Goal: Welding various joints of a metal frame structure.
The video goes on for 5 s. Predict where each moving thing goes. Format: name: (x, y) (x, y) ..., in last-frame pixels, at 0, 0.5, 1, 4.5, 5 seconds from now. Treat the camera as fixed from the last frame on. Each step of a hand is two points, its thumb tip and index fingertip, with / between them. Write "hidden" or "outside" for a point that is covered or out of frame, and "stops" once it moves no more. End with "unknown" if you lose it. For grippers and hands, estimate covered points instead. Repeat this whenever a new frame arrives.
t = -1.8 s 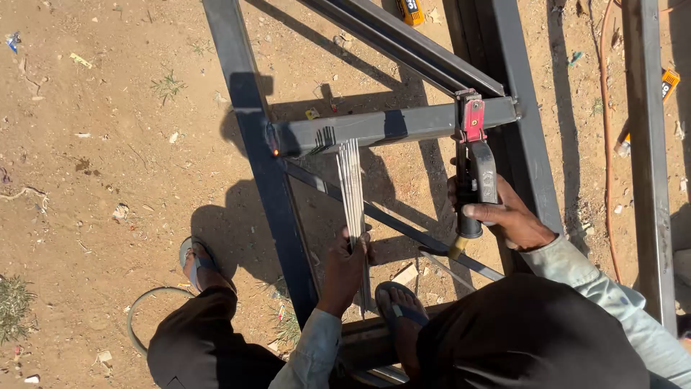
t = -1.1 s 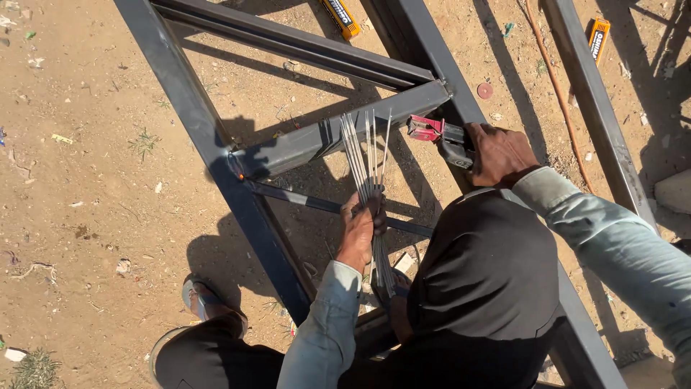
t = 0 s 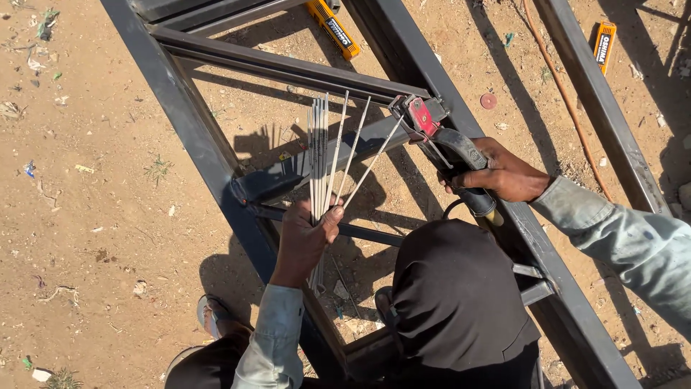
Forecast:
red and black electrode holder: (445, 146) (443, 162) (464, 156) (560, 184) hidden
bundle of welding rods: (320, 194) (317, 191) (267, 150) hidden (68, 237)
single welding rod: (354, 192) (345, 201) (370, 210) hidden hidden
left hand: (339, 208)/(339, 205) (331, 214)/(329, 213) (279, 175)/(276, 165) unknown
right hand: (464, 183)/(450, 156) (465, 200)/(447, 167) (467, 201)/(470, 154) (515, 192)/(570, 178) unknown

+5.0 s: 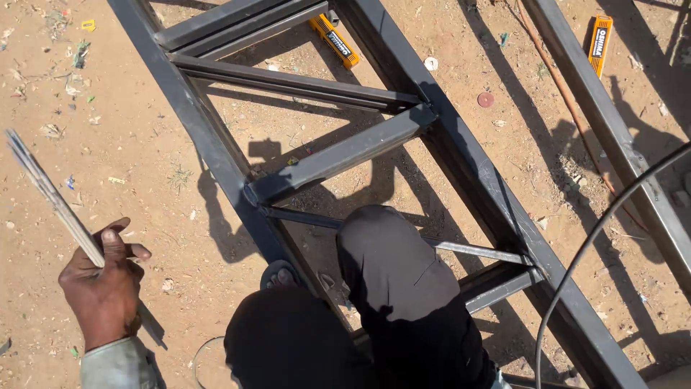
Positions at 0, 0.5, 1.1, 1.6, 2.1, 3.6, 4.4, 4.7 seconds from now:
red and black electrode holder: hidden hidden (552, 127) (549, 139) (550, 147) (515, 202) (504, 193) (545, 158)
bundle of welding rods: (84, 238) (248, 297) (217, 189) (146, 178) (178, 185) (490, 271) (487, 259) (509, 236)
single welding rod: hidden hidden hidden hidden hidden (453, 146) (443, 143) (478, 110)
left hand: (121, 239)/(133, 236) (269, 312)/(278, 311) (230, 192)/(229, 192) (169, 161)/(175, 168) (199, 193)/(209, 197) (478, 261)/(480, 228) (471, 247)/(477, 219) (484, 235)/(494, 205)

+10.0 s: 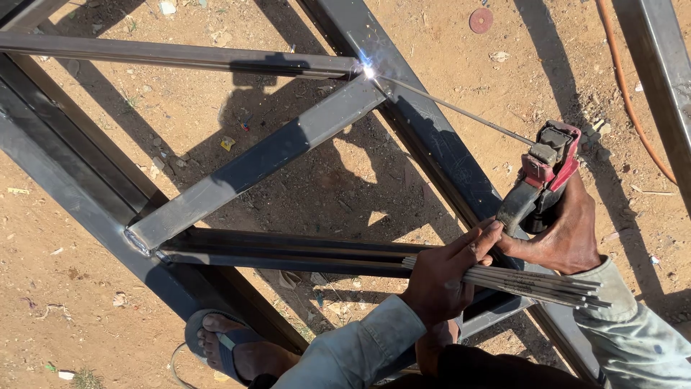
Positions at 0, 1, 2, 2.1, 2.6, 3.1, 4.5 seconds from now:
red and black electrode holder: (542, 178) (541, 179) (537, 180) (534, 179) (528, 176) (526, 175) (530, 181)
left hand: (485, 263)/(499, 229) (480, 264)/(500, 229) (483, 259)/(494, 229) (480, 259)/(492, 228) (469, 259)/(488, 224) (468, 258)/(488, 224) (478, 261)/(489, 229)

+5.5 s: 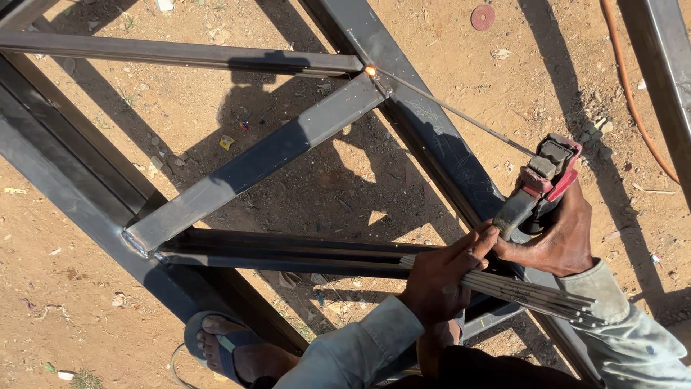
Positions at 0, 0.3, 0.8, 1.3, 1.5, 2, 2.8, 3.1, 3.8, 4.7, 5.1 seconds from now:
red and black electrode holder: (537, 187) (530, 184) (532, 183) (530, 188) (523, 183) (520, 180) (522, 180) (519, 181) (519, 180) (507, 191) (507, 190)
bundle of welding rods: (500, 287) (496, 282) (498, 282) (494, 285) (490, 281) (488, 276) (490, 276) (490, 277) stops
single welding rod: (455, 112) (450, 111) (452, 112) (450, 112) (447, 111) (445, 110) (446, 111) (446, 112) (447, 112) (441, 120) (440, 120)
left hand: (477, 263)/(494, 232) (471, 263)/(490, 231) (474, 262)/(491, 230) (464, 266)/(489, 232) (466, 262)/(485, 229) (473, 257)/(486, 227) (478, 257)/(486, 227) (477, 258)/(486, 226) (473, 259)/(486, 227) (472, 262)/(477, 228) (470, 262)/(476, 227)
right hand: (492, 235)/(531, 174) (489, 233)/(527, 167) (489, 232)/(527, 164) (488, 234)/(527, 169) (484, 232)/(524, 163) (483, 227)/(521, 165) (485, 227)/(522, 166) (485, 227)/(521, 166) (485, 227)/(520, 168) (477, 234)/(521, 175) (476, 233)/(520, 174)

